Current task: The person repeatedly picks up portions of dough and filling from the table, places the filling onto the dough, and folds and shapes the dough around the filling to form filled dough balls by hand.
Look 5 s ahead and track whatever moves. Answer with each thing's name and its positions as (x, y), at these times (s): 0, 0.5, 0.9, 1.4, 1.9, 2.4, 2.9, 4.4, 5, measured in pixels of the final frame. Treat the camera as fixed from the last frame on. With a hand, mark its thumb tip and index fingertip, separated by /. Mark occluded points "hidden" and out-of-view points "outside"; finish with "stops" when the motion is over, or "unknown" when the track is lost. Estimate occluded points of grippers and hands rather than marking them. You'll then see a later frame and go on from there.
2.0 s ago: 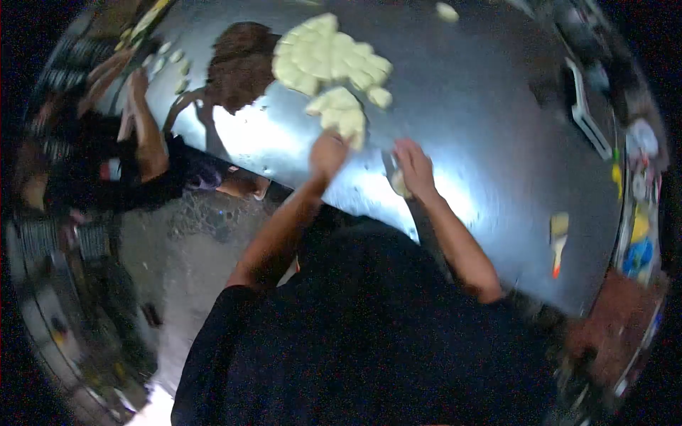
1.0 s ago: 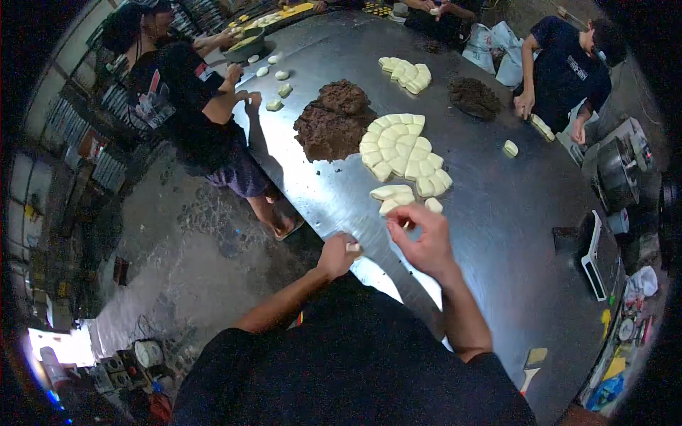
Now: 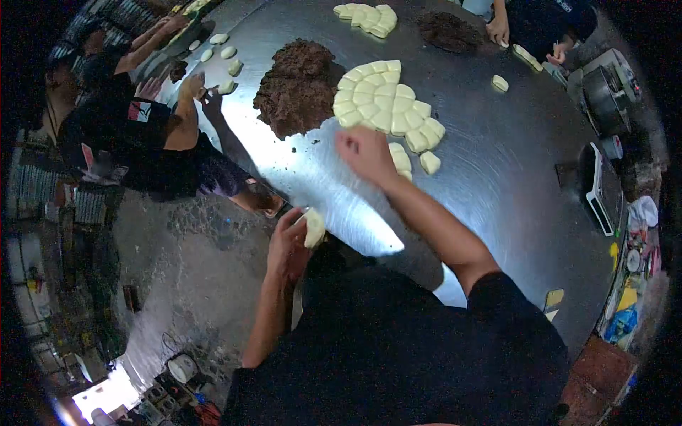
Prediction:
pale dough piece: (313, 228) (287, 223) (314, 140) (448, 176) (496, 190) (524, 205) hidden hidden hidden
pale dough piece: hidden hidden hidden hidden hidden hidden hidden (320, 201) (329, 182)
left hand: (299, 219)/(301, 210) (273, 217)/(283, 209) (303, 139)/(314, 131) (438, 170)/(438, 145) (480, 188)/(485, 166) (507, 209)/(513, 210) (444, 240)/(444, 237) (313, 197)/(312, 195) (331, 190)/(324, 181)
right hand: (337, 150)/(340, 144) (321, 109)/(326, 103) (355, 159)/(336, 141) (460, 219)/(472, 206) (489, 227)/(507, 219) (505, 234)/(516, 228) (507, 269)/(506, 264) (410, 127)/(412, 100) (400, 128)/(403, 102)

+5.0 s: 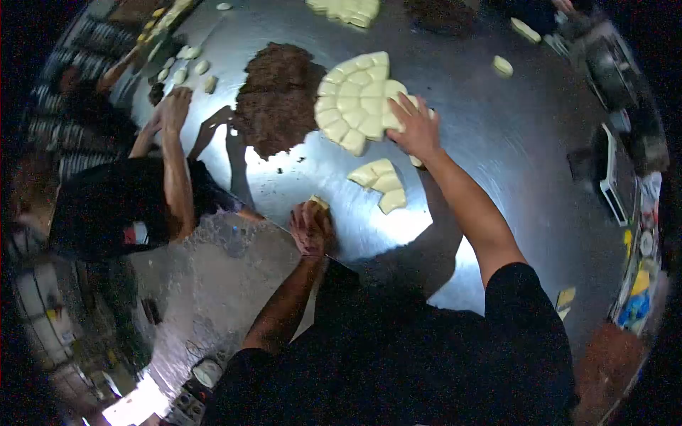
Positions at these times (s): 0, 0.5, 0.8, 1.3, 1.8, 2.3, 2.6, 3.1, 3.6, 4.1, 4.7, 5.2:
pale dough piece: (318, 204) (313, 207) (315, 205) (318, 212) (319, 221) (390, 292) (502, 404) (297, 269) (265, 254) (337, 248) (447, 316) (458, 298)
large cluster of cut dough pieces: (403, 109) (440, 115) outside (245, 32) stops
small cluster of cut dough pieces: (380, 183) (380, 183) (380, 183) (380, 183) (397, 153) (395, 116) stops
lump of brown filling: hidden hidden hidden hidden hidden hidden hidden hidden (281, 155) (360, 225) hidden hidden
left hand: (321, 212)/(312, 204) (318, 216)/(311, 203) (323, 216)/(313, 202) (323, 217)/(317, 200) (321, 222)/(318, 210) (397, 260)/(386, 244) (519, 301)/(497, 320) (288, 262)/(285, 253) (256, 248)/(259, 238) (321, 225)/(332, 211) (411, 263)/(426, 229) (436, 269)/(448, 236)
right hand: (391, 132)/(392, 101) (451, 90)/(422, 86) outside (363, 175)/(372, 146) (399, 174)/(409, 155) (410, 255)/(414, 240) (531, 314)/(513, 285) (305, 196)/(301, 186) (291, 164)/(293, 160) (364, 235)/(360, 218) (432, 303)/(441, 307) (474, 324)/(480, 319)

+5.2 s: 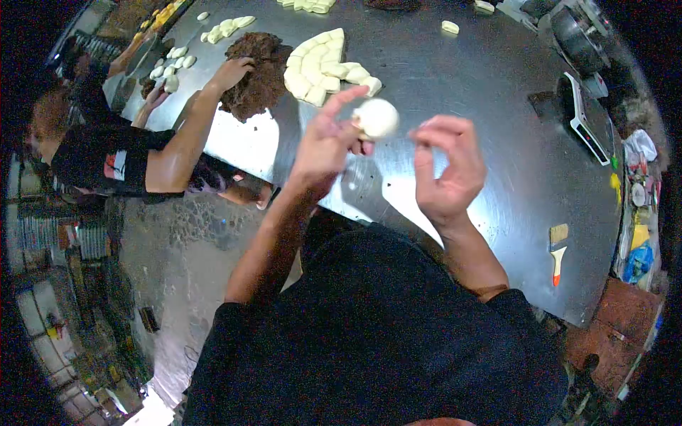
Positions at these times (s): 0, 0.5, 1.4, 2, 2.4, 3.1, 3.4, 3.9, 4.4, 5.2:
pale dough piece: (376, 118) (390, 161) (422, 197) (428, 200) (424, 203) hidden hidden hidden hidden hidden
pale dough piece: hidden (315, 92) (318, 169) (334, 198) (319, 212) (294, 145) (348, 175) (264, 206) (256, 160) (362, 90)
lump of brown filling: hidden hidden hidden hidden hidden hidden hidden (272, 81) (259, 98) hidden
left hand: (362, 120)/(369, 97) (321, 97)/(310, 97) (319, 171)/(316, 162) (331, 195)/(334, 181) (314, 217)/(318, 206) (289, 150)/(279, 133) (263, 100)/(316, 142) (248, 196)/(248, 190) (245, 155)/(249, 151) (349, 92)/(352, 73)
right hand: (407, 149)/(403, 130) (389, 159)/(388, 150) (416, 189)/(418, 184) (456, 126)/(474, 79) (427, 195)/(429, 180) (274, 114)/(281, 115) (340, 146)/(354, 160) (275, 87)/(273, 80) (270, 104)/(265, 96) (374, 109)/(380, 94)

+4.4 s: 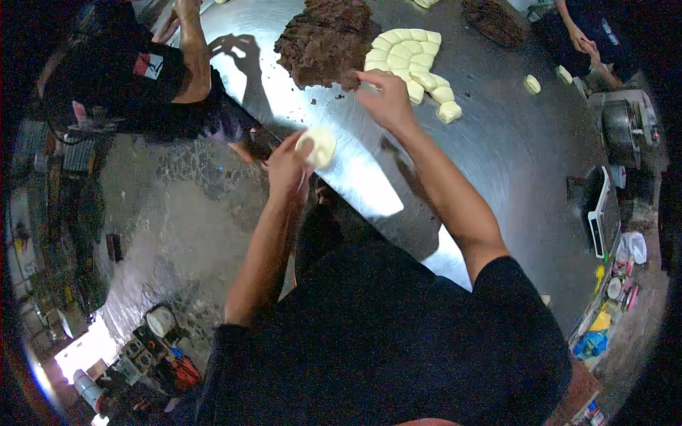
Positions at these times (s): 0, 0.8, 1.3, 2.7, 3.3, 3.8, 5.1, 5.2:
pale dough piece: (317, 148) (509, 178) (515, 176) hidden hidden (477, 244) hidden hidden
pale dough piece: hidden hidden hidden (388, 179) (390, 195) (396, 202) (480, 195) (529, 192)
left hand: (308, 139)/(309, 134) (500, 175)/(503, 148) (502, 186)/(499, 175) (393, 183)/(394, 170) (389, 198)/(397, 188) (402, 203)/(403, 185) (472, 200)/(477, 190) (518, 173)/(517, 184)
right hand: (361, 94)/(357, 80) (507, 200)/(522, 194) (520, 217)/(527, 217) (463, 216)/(467, 214) (461, 242)/(470, 233) (500, 191)/(513, 180) (502, 182)/(503, 182) (542, 172)/(534, 187)

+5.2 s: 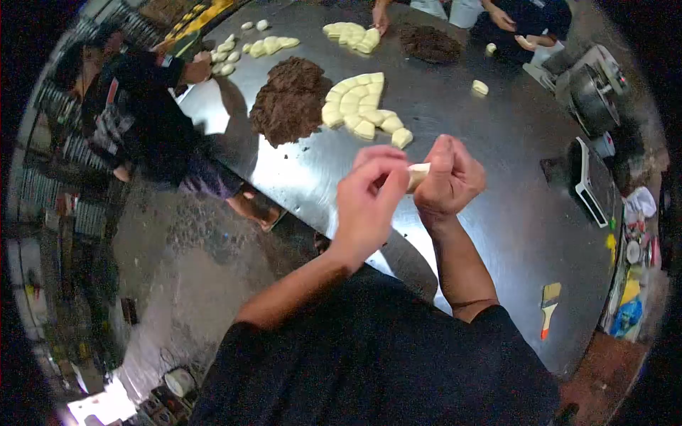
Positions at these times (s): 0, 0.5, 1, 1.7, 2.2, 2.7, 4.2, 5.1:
pale dough piece: (418, 175) (303, 220) (283, 230) (323, 183) (373, 157) (423, 171) (372, 219) hidden
lump of brown filling: hidden hidden (306, 122) (337, 177) hidden hidden hidden hidden
left hand: (396, 163)/(406, 173) (302, 216)/(303, 204) (271, 222)/(278, 218) (318, 179)/(324, 171) (355, 156)/(370, 154) (409, 172)/(420, 171) (270, 237)/(280, 243) (271, 248)/(281, 257)
right hand: (420, 153)/(426, 170) (325, 184)/(324, 176) (305, 128)/(307, 123) (349, 181)/(341, 163) (374, 175)/(380, 163) (415, 195)/(424, 194) (365, 194)/(366, 193) (367, 132)/(371, 120)

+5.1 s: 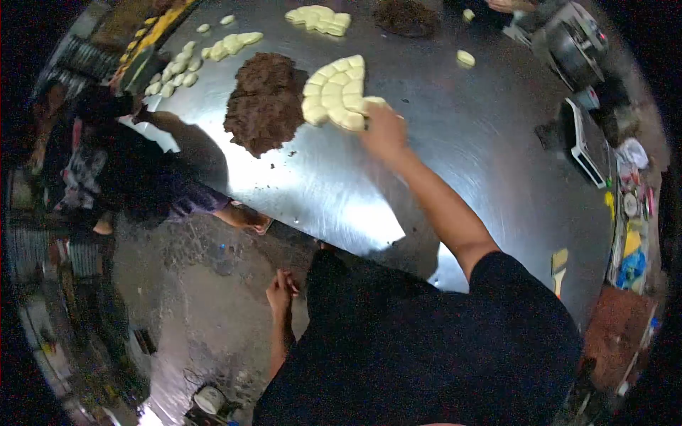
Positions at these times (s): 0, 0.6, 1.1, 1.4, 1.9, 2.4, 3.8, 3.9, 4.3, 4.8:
pale dough piece: (392, 117) (411, 179) (318, 204) (284, 260) (280, 206) (343, 166) (410, 148) (425, 154) (437, 156) hidden
lump of brown filling: hidden hidden hidden hidden (276, 139) (362, 167) hidden hidden hidden hidden
left hand: (278, 270)/(291, 275) (418, 191)/(413, 183) (295, 203)/(306, 199) (267, 262)/(273, 251) (265, 214)/(263, 210) (346, 172)/(344, 156) (404, 161)/(427, 166) (417, 167)/(432, 172) (441, 176)/(447, 179) (375, 208)/(370, 207)
right hand: (363, 125)/(365, 110) (445, 170)/(441, 175) (337, 229)/(333, 221) (279, 128)/(274, 117) (274, 143)/(275, 134) (360, 171)/(366, 146) (435, 215)/(447, 218) (441, 212)/(455, 210) (442, 204)/(451, 199) (430, 222)/(427, 217)

